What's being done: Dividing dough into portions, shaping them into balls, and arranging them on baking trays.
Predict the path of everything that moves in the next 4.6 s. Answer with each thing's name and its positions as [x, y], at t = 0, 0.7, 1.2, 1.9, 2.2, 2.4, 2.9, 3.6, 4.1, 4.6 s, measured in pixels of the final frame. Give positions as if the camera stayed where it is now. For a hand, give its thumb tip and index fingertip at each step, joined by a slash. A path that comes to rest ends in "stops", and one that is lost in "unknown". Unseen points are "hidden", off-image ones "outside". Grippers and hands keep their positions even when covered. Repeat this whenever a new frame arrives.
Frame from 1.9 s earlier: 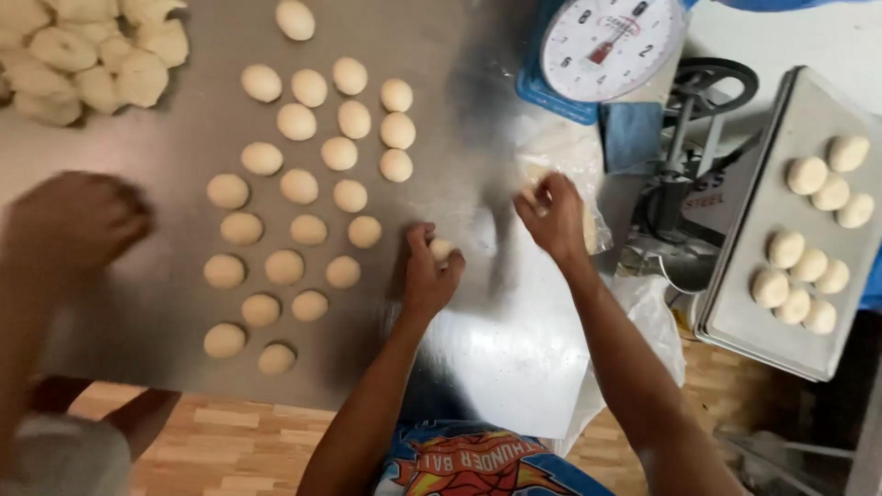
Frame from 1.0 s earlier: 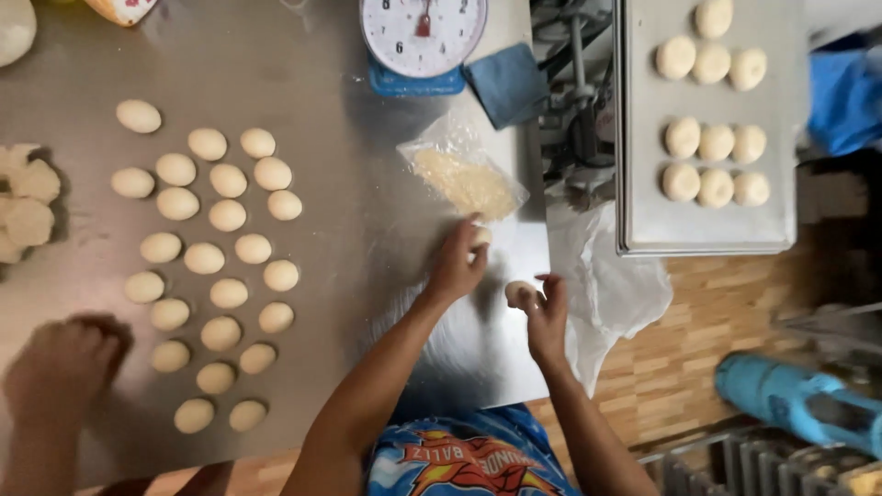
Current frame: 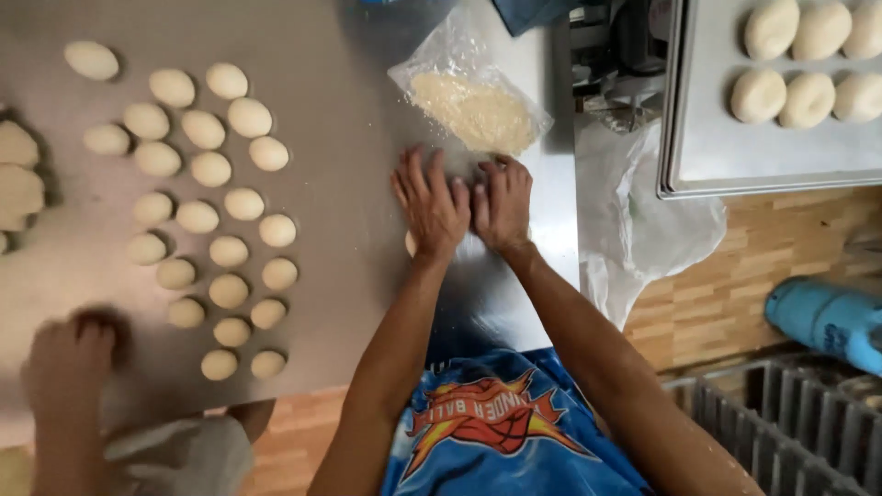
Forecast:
dough ball: [415, 242] [571, 173] outside outside stops
dough ball: [575, 226] [699, 199] outside outside stops
metal baking tray: [783, 76] [783, 76] [783, 76] [783, 76] [783, 76] [797, 10] [802, 27] [817, 28] stops
left hand: [460, 179]/[441, 151] [573, 181]/[554, 162] outside outside [772, 51]/[735, 69] [704, 159]/[673, 173] [696, 165]/[664, 169] [691, 161]/[666, 175] stops
right hand: [478, 187]/[479, 164] [709, 219]/[722, 186] outside outside outside outside outside outside outside outside

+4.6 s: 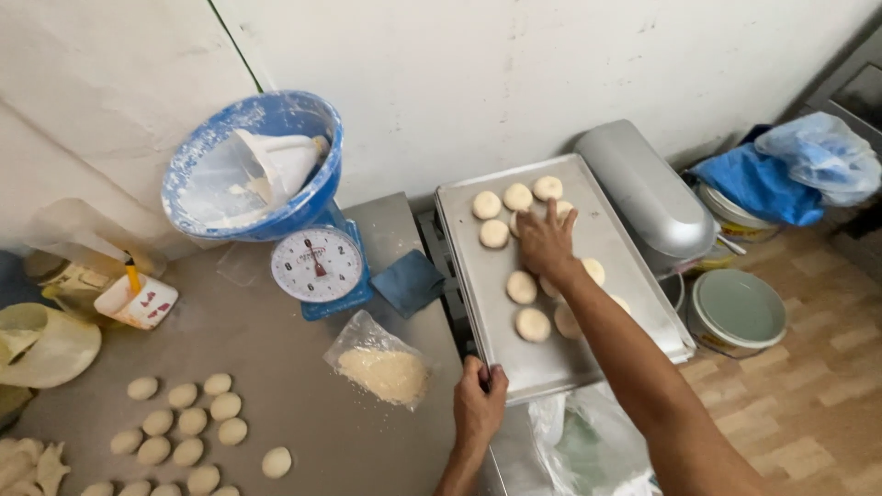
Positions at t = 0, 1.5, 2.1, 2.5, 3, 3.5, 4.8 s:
dough ball: [487, 205] [567, 236] outside outside outside outside outside
dough ball: [549, 189] [666, 219] outside outside outside outside outside
metal baking tray: [554, 276] [623, 356] outside outside outside outside outside
dough ball: [562, 212] [691, 283] outside outside outside outside outside
dough ball: [521, 225] [624, 285] outside outside outside outside outside
dough ball: [591, 273] [681, 371] outside outside outside outside outside
dough ball: [619, 306] [709, 452] outside outside outside outside outside
left hand: [498, 368]/[484, 384] outside/[533, 468] outside outside outside outside outside
right hand: [529, 237]/[517, 218] outside outside outside outside outside outside

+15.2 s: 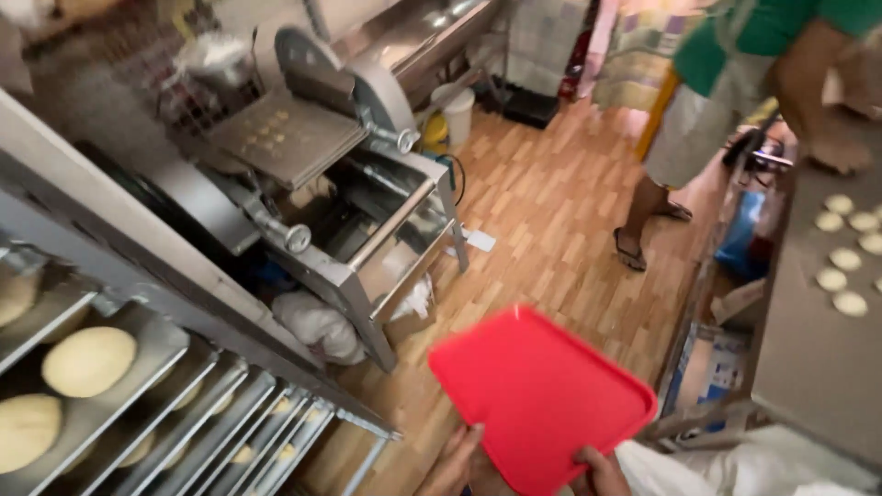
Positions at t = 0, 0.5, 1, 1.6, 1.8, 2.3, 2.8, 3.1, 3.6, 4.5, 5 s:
red plastic lid: [542, 397] [358, 164] [334, 76] hidden hidden hidden hidden hidden hidden hidden hidden
dough ball: hidden hidden hidden [798, 306] [798, 306] [798, 306] [827, 311] outside outside [880, 356] [841, 361]
dough ball: hidden hidden hidden [826, 330] [826, 330] [802, 303] outside outside outside outside outside
left hand: [479, 424]/[483, 404] [342, 212]/[336, 200] [340, 110]/[328, 99] [627, 200]/[625, 203] [747, 206]/[752, 206] [837, 273]/[870, 279] outside outside outside outside outside

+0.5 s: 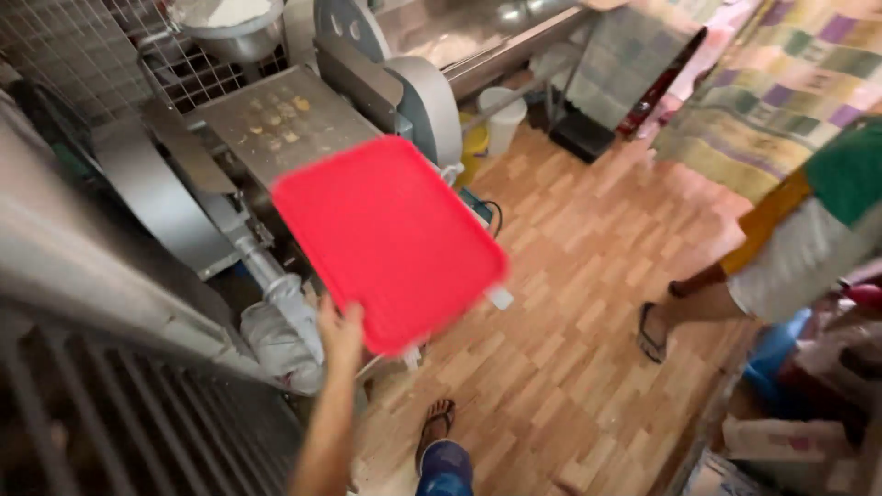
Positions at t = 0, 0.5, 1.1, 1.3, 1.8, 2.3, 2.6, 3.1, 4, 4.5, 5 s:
red plastic lid: [390, 241] [386, 100] hidden hidden hidden hidden hidden hidden hidden hidden hidden
left hand: [354, 305]/[349, 283] [382, 148]/[370, 131] [707, 352]/[702, 352] [868, 424]/[870, 418] outside outside outside outside outside outside outside

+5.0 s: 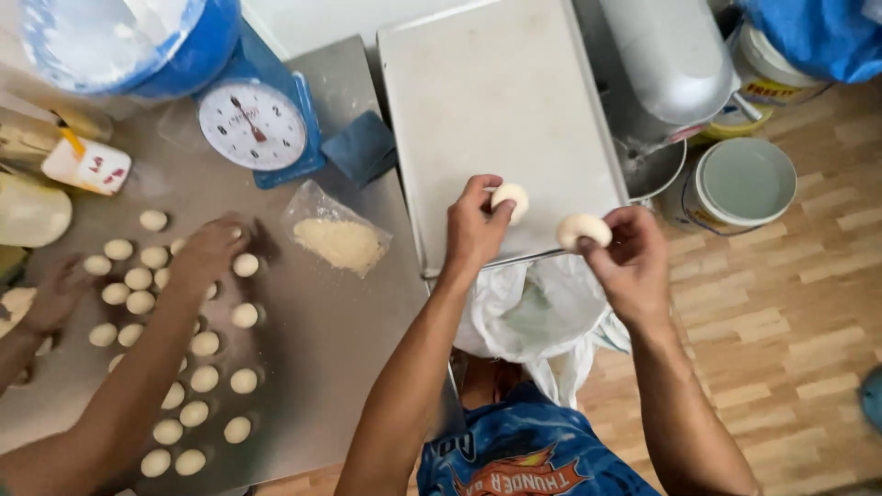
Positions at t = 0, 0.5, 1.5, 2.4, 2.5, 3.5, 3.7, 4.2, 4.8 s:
dough ball: [583, 231] [506, 144] [502, 152] stops
dough ball: [244, 380] [244, 380] [244, 380] [259, 325] [252, 315] hidden hidden [321, 325] hidden
dough ball: [244, 316] [244, 316] [244, 316] [272, 250] [275, 246] [359, 312] [371, 316] [369, 332] hidden
left hand: [508, 206]/[495, 184] [512, 195]/[481, 163] [320, 302]/[317, 298] [250, 322]/[233, 321] [245, 313]/[226, 307] [305, 274]/[308, 256] [326, 285]/[331, 272] [310, 331]/[303, 307] [312, 279]/[284, 261]
right hand: [581, 242]/[601, 225] [514, 147]/[514, 130] [382, 268]/[364, 253] [255, 261]/[254, 253] [261, 256]/[263, 249] [335, 308]/[338, 297] [346, 312]/[350, 303] [335, 339]/[346, 313] [309, 294]/[311, 273]

